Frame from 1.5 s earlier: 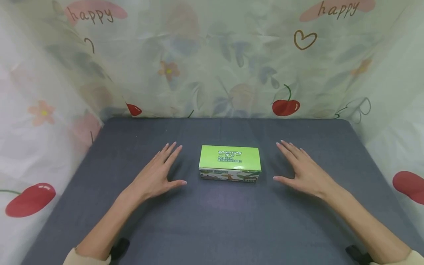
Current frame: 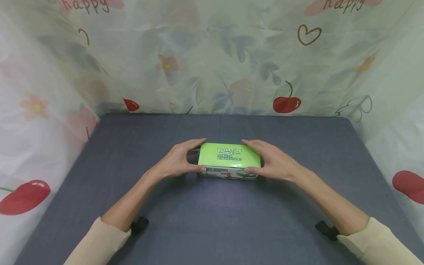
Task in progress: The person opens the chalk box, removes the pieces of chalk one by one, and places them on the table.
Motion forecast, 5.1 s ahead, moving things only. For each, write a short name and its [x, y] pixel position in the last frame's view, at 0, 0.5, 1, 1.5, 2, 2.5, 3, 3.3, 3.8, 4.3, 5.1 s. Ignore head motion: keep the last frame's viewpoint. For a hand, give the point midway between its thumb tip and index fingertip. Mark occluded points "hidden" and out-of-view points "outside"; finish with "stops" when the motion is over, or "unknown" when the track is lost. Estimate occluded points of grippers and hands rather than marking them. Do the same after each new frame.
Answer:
right hand: [242, 155] [241, 157] [242, 157] [242, 156] [244, 155] [244, 153] [245, 151] [248, 152] [258, 155] [261, 153] [258, 150]

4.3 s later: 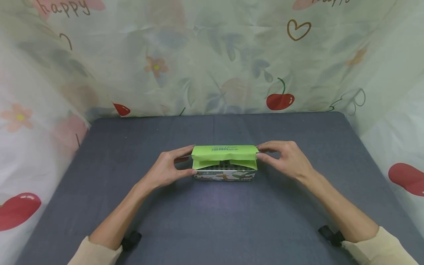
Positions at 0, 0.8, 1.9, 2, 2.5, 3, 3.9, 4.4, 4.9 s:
left hand: [197, 158] [199, 157] [199, 155] [199, 155] [199, 156] [199, 156] [201, 152] [197, 146] [192, 143]
right hand: [255, 153] [252, 150] [247, 154] [247, 154] [246, 154] [247, 155] [247, 154] [251, 151] [255, 144]

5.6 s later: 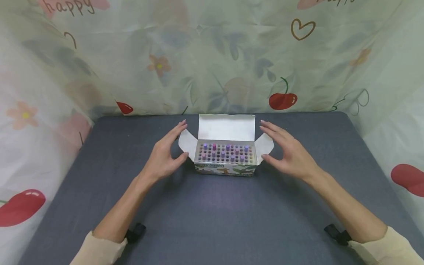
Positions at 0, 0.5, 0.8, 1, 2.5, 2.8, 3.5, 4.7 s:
left hand: [188, 139] [186, 143] [187, 147] [189, 148] [204, 150] stops
right hand: [259, 142] [264, 144] [264, 147] [262, 149] [248, 146] [245, 146] [244, 147] [244, 143]

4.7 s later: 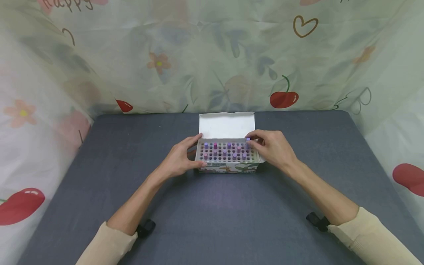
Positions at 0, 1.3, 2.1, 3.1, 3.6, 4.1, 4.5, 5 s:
blue-violet chalk stick: [247, 144] [243, 145] [227, 164] [218, 189] [216, 194] [215, 194] [207, 194] [207, 194]
right hand: [246, 142] [244, 136] [228, 152] [218, 175] stops

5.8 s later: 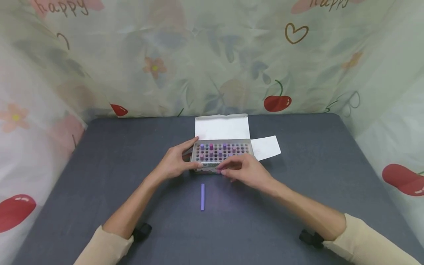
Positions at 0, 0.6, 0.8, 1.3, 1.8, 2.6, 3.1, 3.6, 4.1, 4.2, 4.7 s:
right hand: [220, 170] [230, 155] [234, 150] [241, 148] [240, 154] [237, 156] [238, 155] [238, 153] [239, 148] [240, 145] [238, 144]

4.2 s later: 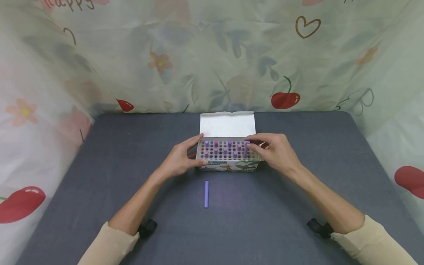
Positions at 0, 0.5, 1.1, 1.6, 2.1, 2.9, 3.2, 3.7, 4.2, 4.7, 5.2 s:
lilac chalk stick: [246, 149] [245, 150] [236, 164] [229, 176] [222, 186] [219, 192] [217, 193] [211, 194] stops
right hand: [245, 144] [244, 142] [236, 152] [228, 164] [221, 172] [218, 178] [217, 179] [217, 180] [219, 179] [223, 172] [231, 165]

